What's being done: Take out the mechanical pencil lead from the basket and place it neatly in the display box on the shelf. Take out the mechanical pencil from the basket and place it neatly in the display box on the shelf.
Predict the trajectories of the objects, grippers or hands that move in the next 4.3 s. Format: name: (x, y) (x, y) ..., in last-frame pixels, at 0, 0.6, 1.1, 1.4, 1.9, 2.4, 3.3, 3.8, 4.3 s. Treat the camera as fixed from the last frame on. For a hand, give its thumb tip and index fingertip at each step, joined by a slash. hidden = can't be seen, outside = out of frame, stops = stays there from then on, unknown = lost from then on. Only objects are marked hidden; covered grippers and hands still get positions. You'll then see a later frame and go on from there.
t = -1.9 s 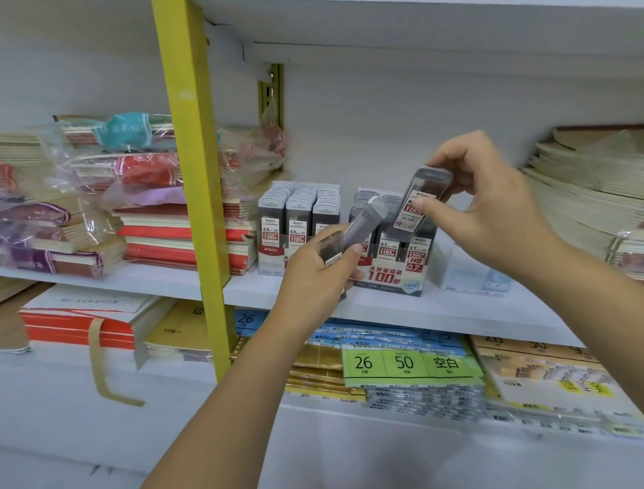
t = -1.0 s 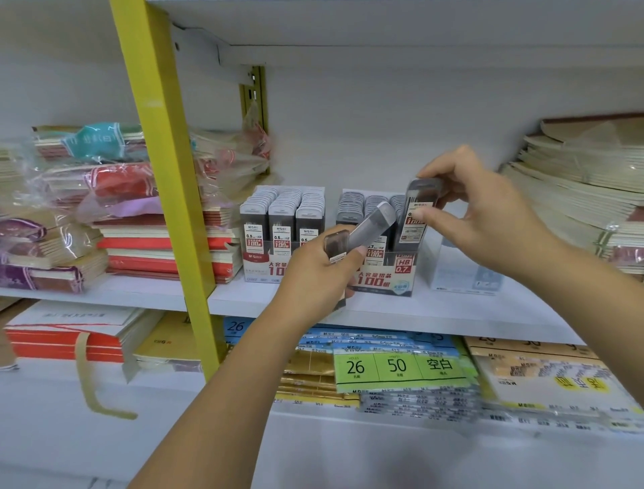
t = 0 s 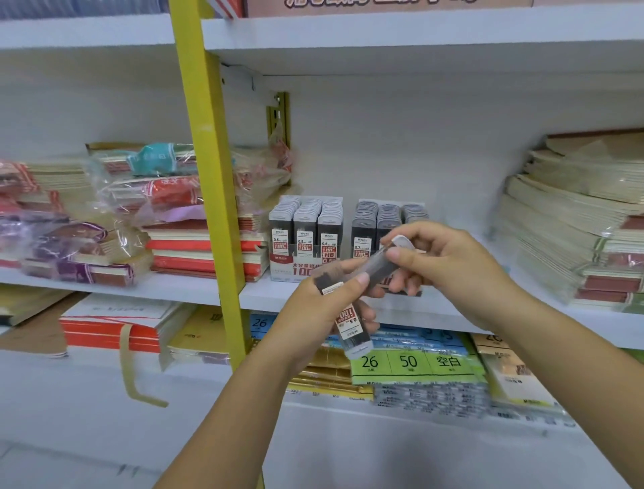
pencil lead case with white cap: (380, 264) (365, 275) (335, 209) (310, 220) (304, 242) stops
pencil lead case with white cap: (343, 313) (309, 326) (284, 314) (263, 307) (268, 289) (315, 209) (278, 241) hidden hidden
left hand: (372, 277)/(377, 264) (331, 291)/(341, 276) (285, 267)/(288, 266) (272, 266)/(270, 269) (251, 260)/(257, 266) (285, 263)/(280, 231) (283, 282)/(281, 250) outside outside
right hand: (386, 253)/(380, 243) (383, 264)/(386, 244) (345, 197)/(347, 184) (315, 203)/(314, 193) (289, 282)/(282, 263) (328, 201)/(330, 183) (280, 221)/(267, 204) outside outside

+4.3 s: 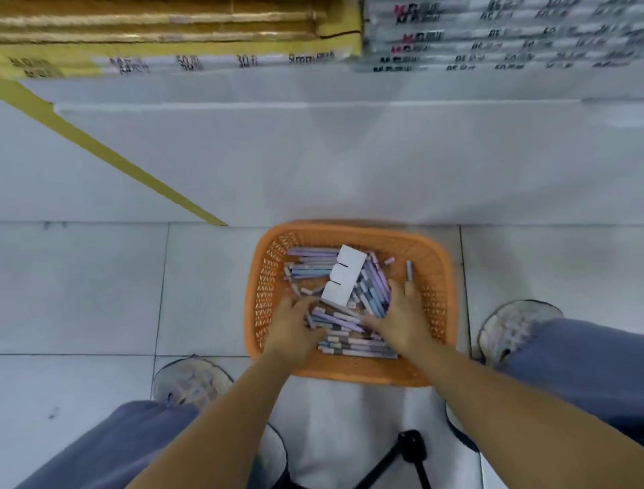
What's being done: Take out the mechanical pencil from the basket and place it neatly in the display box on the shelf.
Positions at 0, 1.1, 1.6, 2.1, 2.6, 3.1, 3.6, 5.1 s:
left hand: (324, 332)/(317, 301) (382, 276)/(390, 274) (417, 253)/(423, 272) unknown
right hand: (361, 316)/(389, 280) (362, 296)/(353, 287) (478, 250)/(457, 267) unknown

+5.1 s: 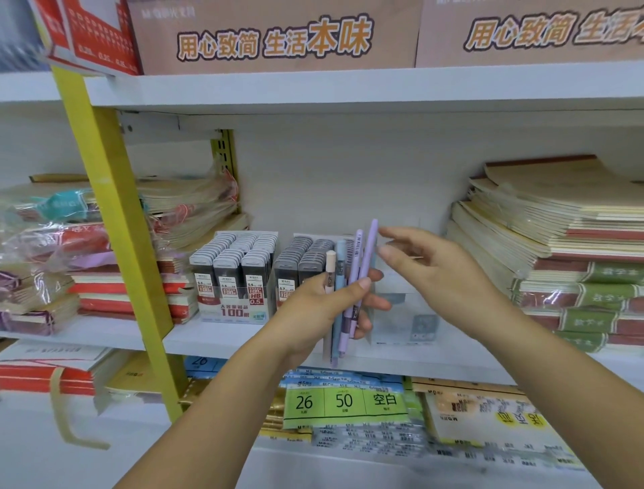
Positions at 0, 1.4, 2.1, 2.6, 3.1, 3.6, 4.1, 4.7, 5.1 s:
bunch of blue, purple and pink mechanical pencils: (340, 297) (324, 290) (329, 293) (309, 304) (313, 288) (315, 291) (314, 291) (332, 291) (319, 299)
purple mechanical pencil: (360, 282) (385, 246) (379, 249) stops
purple mechanical pencil: (351, 287) (332, 281) (339, 283) (386, 265) (406, 221) (389, 243) (382, 249) (380, 253) (380, 255)
purple mechanical pencil: hidden hidden hidden hidden hidden (329, 275) (329, 274) (356, 271) (393, 239)
blue mechanical pencil: (337, 300) (322, 291) (325, 295) (312, 306) (315, 292) (314, 295) (315, 294) (337, 292) (326, 297)
pale pink mechanical pencil: (328, 305) (313, 292) (316, 298) (302, 304) (303, 285) (308, 288) (307, 289) (322, 288) (313, 298)
left hand: (368, 278)/(380, 275) (345, 260)/(350, 280) (353, 268)/(359, 273) (343, 291)/(350, 286) (339, 260)/(343, 261) (335, 258)/(339, 273) (335, 258)/(339, 286) (355, 259)/(369, 267) (341, 273)/(355, 272)
right hand: (378, 249)/(372, 229) (388, 228)/(380, 222) (379, 218)/(377, 220) (400, 261)/(394, 251) (402, 221)/(399, 217) (387, 236)/(387, 213) (377, 242)/(381, 218) (365, 236)/(359, 236) (399, 212)/(397, 210)

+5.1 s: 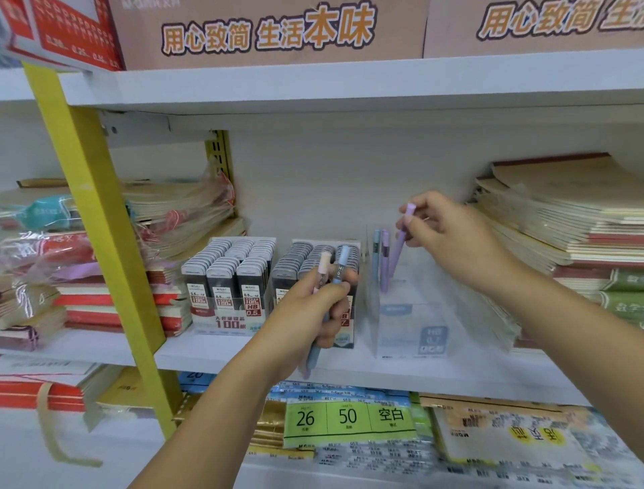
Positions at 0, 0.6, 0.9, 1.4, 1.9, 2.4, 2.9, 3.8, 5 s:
bunch of blue, purple and pink mechanical pencils: (320, 311) (321, 311) (323, 308) (320, 322) (320, 319) (312, 315) (337, 317) hidden hidden
purple mechanical pencil: (399, 245) (390, 261) (388, 268) (387, 271) (387, 271) (387, 271) (387, 271) (387, 271) hidden
blue mechanical pencil: (328, 308) (333, 304) (336, 300) (395, 239) (379, 258) (375, 262) stops
purple mechanical pencil: hidden (320, 315) (321, 314) (322, 326) (324, 322) (317, 316) (343, 313) (396, 269) (388, 271)
pale pink mechanical pencil: (314, 310) (312, 310) (313, 308) (316, 317) (316, 318) (307, 314) (334, 316) (330, 291) (436, 220)
left hand: (344, 283)/(358, 282) (342, 279)/(353, 279) (345, 279)/(357, 277) (355, 283)/(365, 284) (343, 283)/(349, 291) (337, 282)/(356, 276) (361, 292)/(384, 295) (336, 285)/(348, 295) (376, 304)/(370, 273)
right hand: (405, 216)/(403, 214) (390, 235)/(390, 234) (391, 249)/(391, 243) (415, 209)/(407, 198) (380, 240)/(387, 225) (377, 240)/(381, 228) (358, 263)/(347, 255) (396, 245)/(405, 244) (443, 199)/(456, 175)

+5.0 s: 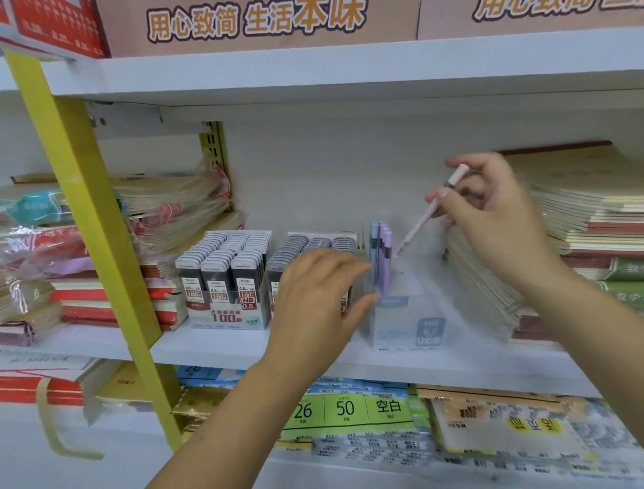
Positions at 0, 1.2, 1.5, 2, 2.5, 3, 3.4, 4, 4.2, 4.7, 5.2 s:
bunch of grey, pink and purple mechanical pencils: hidden hidden hidden outside outside outside outside outside outside outside (322, 480)
purple mechanical pencil: hidden hidden hidden hidden hidden hidden hidden outside outside outside (328, 447)
left hand: (372, 296)/(366, 264) (373, 307)/(374, 276) (309, 444)/(312, 424) outside outside outside outside outside outside outside (332, 451)/(359, 460)
right hand: (439, 188)/(452, 163) (414, 221)/(401, 197) (361, 428)/(349, 421) outside outside outside outside outside outside outside outside

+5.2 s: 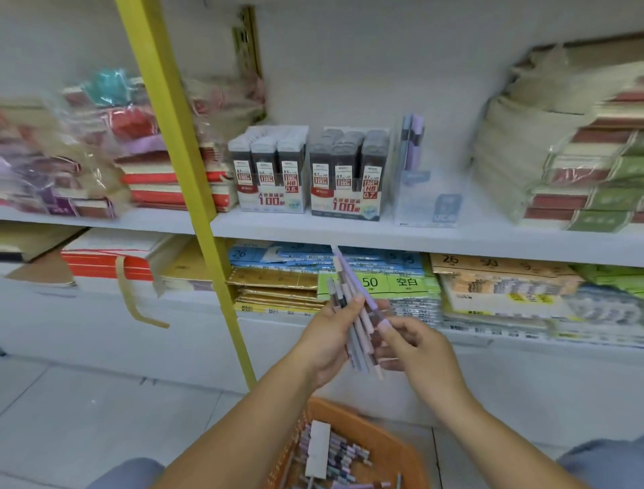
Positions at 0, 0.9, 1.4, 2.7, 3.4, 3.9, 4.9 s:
bunch of grey, pink and purple mechanical pencils: (354, 318) (372, 160) (375, 163) (368, 180) (370, 185) (376, 192) (368, 195)
purple mechanical pencil: (361, 289) (443, 114) (425, 133) (424, 120) stops
pale pink mechanical pencil: hidden (382, 126) (386, 130) (448, 104) (422, 146) (429, 118) (429, 118)
pale pink mechanical pencil: hidden (375, 154) (377, 159) (377, 166) (384, 163) (423, 138) (429, 136)
left hand: (362, 296)/(384, 304) (388, 142)/(392, 148) (390, 149)/(394, 151) (388, 152)/(393, 156) (392, 158)/(399, 161) (405, 154)/(411, 169) (385, 164)/(397, 166)
right hand: (381, 325)/(374, 326) (447, 99)/(451, 90) (415, 126)/(428, 111) (451, 85)/(454, 62) (426, 125)/(427, 116) (438, 102)/(442, 86) (426, 121)/(436, 98)

